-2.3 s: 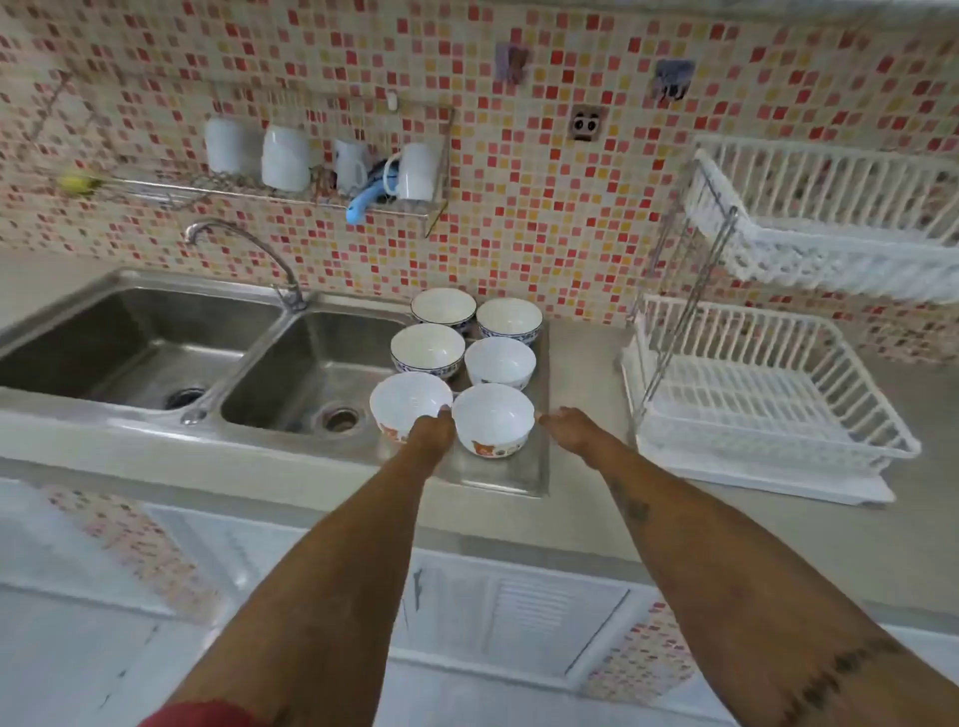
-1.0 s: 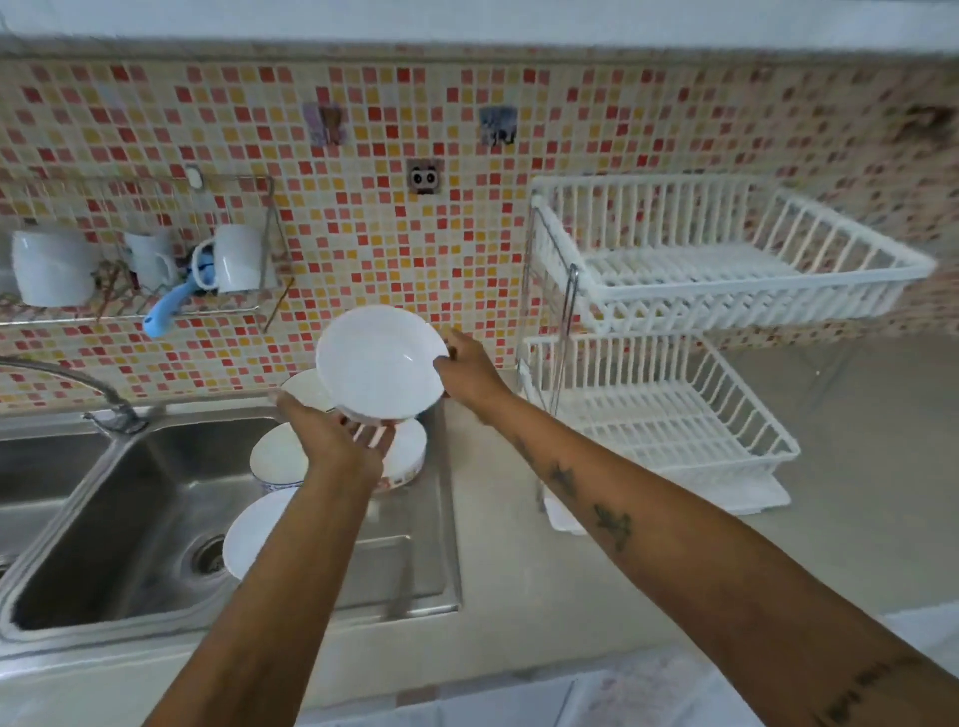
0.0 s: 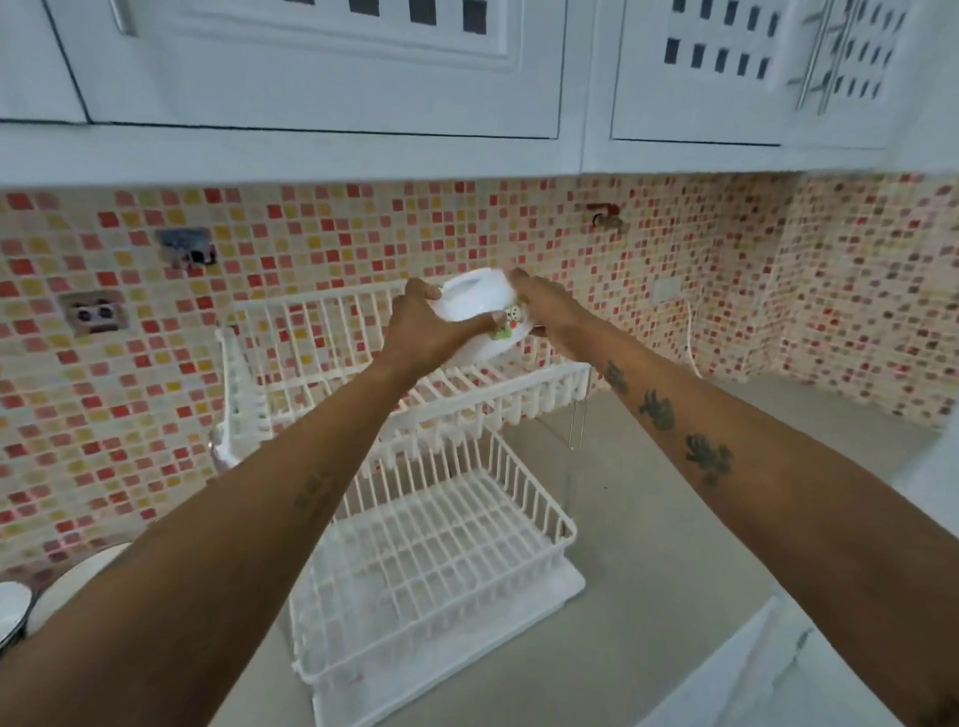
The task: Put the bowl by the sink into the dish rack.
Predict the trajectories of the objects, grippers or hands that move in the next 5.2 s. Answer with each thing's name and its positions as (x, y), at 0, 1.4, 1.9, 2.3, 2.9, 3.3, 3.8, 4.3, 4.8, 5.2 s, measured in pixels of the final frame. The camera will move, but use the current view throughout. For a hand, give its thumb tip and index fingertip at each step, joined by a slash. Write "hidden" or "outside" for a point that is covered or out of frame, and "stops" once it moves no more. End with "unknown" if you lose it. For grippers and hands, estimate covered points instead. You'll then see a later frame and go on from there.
white bowl with bear print: (482, 315) (477, 373) stops
white bowl with bear print: outside outside outside outside outside outside outside (431, 257) (493, 307) (499, 349)
left hand: (500, 311)/(444, 296) (62, 325)/(53, 325) outside outside outside outside outside (360, 206)/(418, 245) (512, 343)/(485, 280) (508, 376)/(487, 321)
right hand: (504, 265)/(494, 294) (250, 318)/(240, 320) outside outside outside outside outside (537, 224)/(499, 250) (511, 258)/(508, 285) (494, 313)/(497, 330)

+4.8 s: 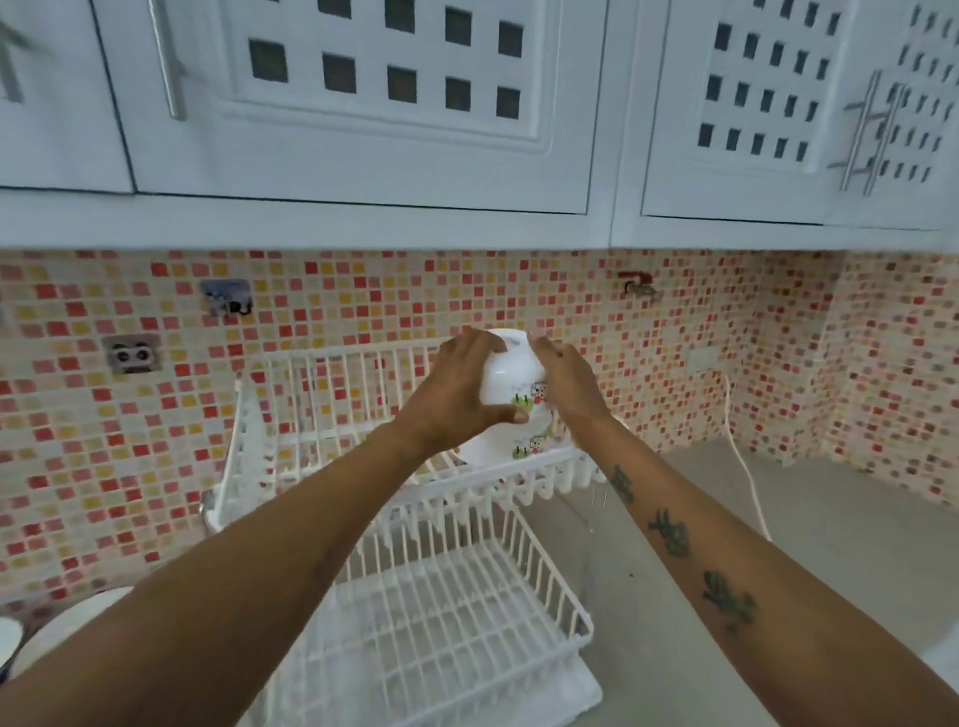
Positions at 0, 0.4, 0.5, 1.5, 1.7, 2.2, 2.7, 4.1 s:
white bowl with bear print: (509, 378) (511, 420) (510, 417) (510, 441) stops
white bowl with bear print: outside outside outside outside outside outside outside (449, 287)
left hand: (527, 417)/(503, 349) (522, 450)/(504, 389) (518, 451)/(499, 391) outside outside outside outside (333, 271)/(411, 322)
right hand: (531, 329)/(528, 353) (512, 381)/(515, 399) (509, 385)/(511, 400) outside outside (69, 685)/(65, 703) (103, 713)/outside (501, 290)/(469, 260)

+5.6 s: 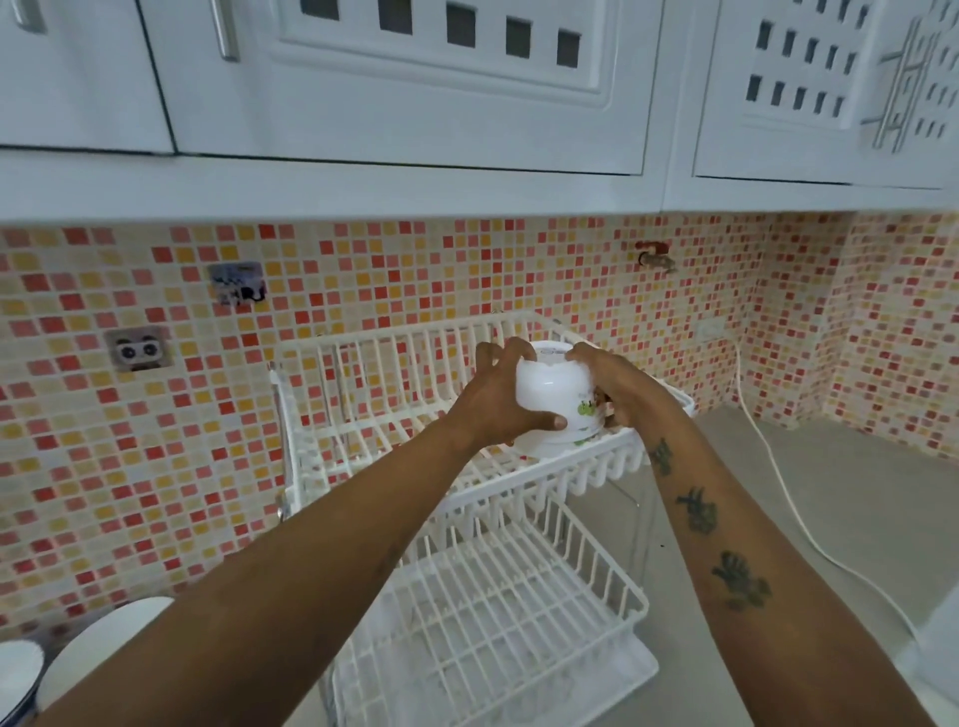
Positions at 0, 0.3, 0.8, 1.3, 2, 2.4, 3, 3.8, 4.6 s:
blue floral patterned bowl: outside outside outside outside outside outside (332, 337) (405, 426) (415, 449)
left hand: (561, 421)/(533, 357) (522, 353)/(496, 328) outside outside outside outside (179, 297)/(308, 313) (411, 450)/(374, 387) (417, 492)/(381, 421)
right hand: (564, 353)/(562, 370) (588, 308)/(579, 322) outside outside outside outside (453, 308)/(430, 247) (390, 371)/(406, 407) (405, 399)/(432, 416)

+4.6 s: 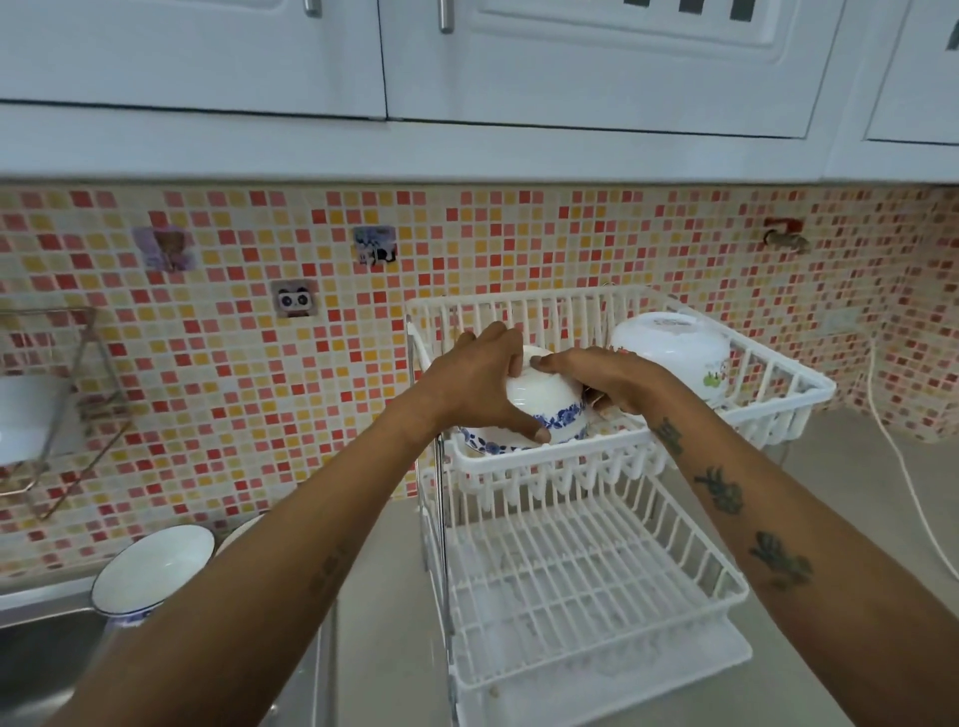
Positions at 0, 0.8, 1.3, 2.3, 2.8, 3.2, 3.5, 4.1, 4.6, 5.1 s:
blue floral patterned bowl: (240, 531) (240, 531) (240, 531) (233, 509) (203, 348) (487, 297) (536, 295) (541, 331) (537, 367) (539, 376)
left hand: (545, 439)/(513, 373) (256, 413)/(253, 432) (196, 555)/(217, 574) (216, 523)/(193, 509) unknown
right hand: (530, 357)/(548, 377) (231, 336)/(249, 275) (258, 525)/(300, 513) (283, 518)/(297, 473) (332, 328)/(288, 243) (586, 294)/(565, 215) (634, 226)/(582, 265) (557, 273)/(547, 303) (549, 316)/(536, 343) (547, 337)/(532, 360)

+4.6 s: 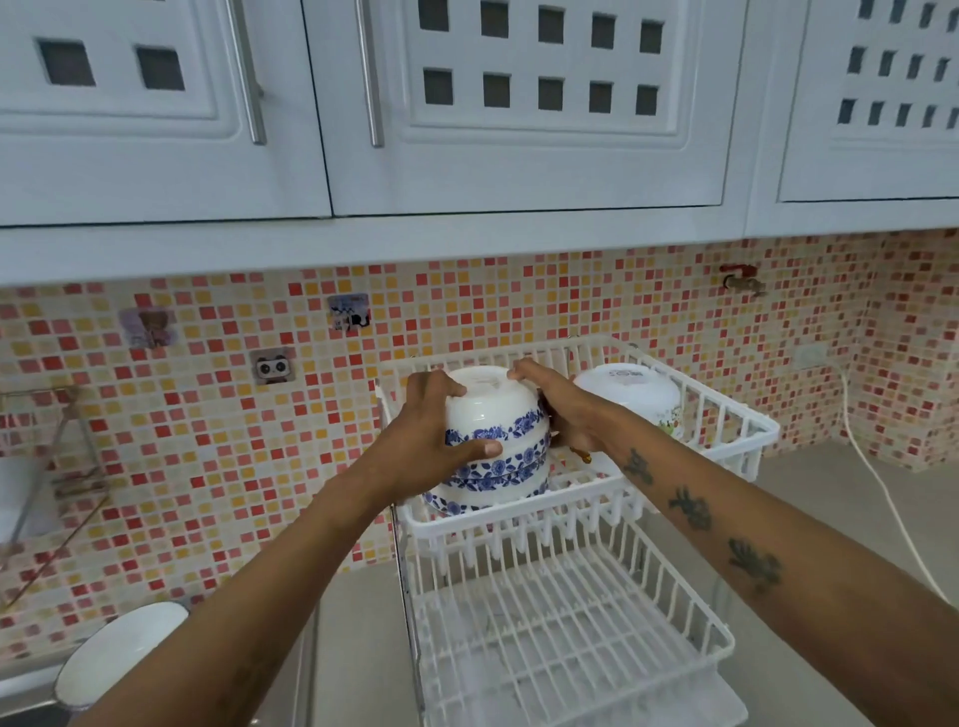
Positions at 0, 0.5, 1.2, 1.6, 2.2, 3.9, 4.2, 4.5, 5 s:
blue floral patterned bowl: (491, 424) (496, 433) (498, 445) stops
blue floral patterned bowl: (117, 654) (117, 654) (117, 654) (117, 654) (117, 654) (141, 508) (332, 424) (471, 366) (491, 390)
left hand: (497, 441)/(462, 384) (505, 461)/(472, 400) (440, 424)/(422, 394) (159, 547)/(199, 571) outside unknown
right hand: (504, 374)/(497, 399) (504, 394)/(497, 415) (510, 369)/(497, 372) (222, 346)/(206, 345) (130, 620)/(147, 621) (213, 481)/(190, 413) (428, 307)/(392, 326) (531, 281)/(498, 318) (501, 352)/(501, 363)

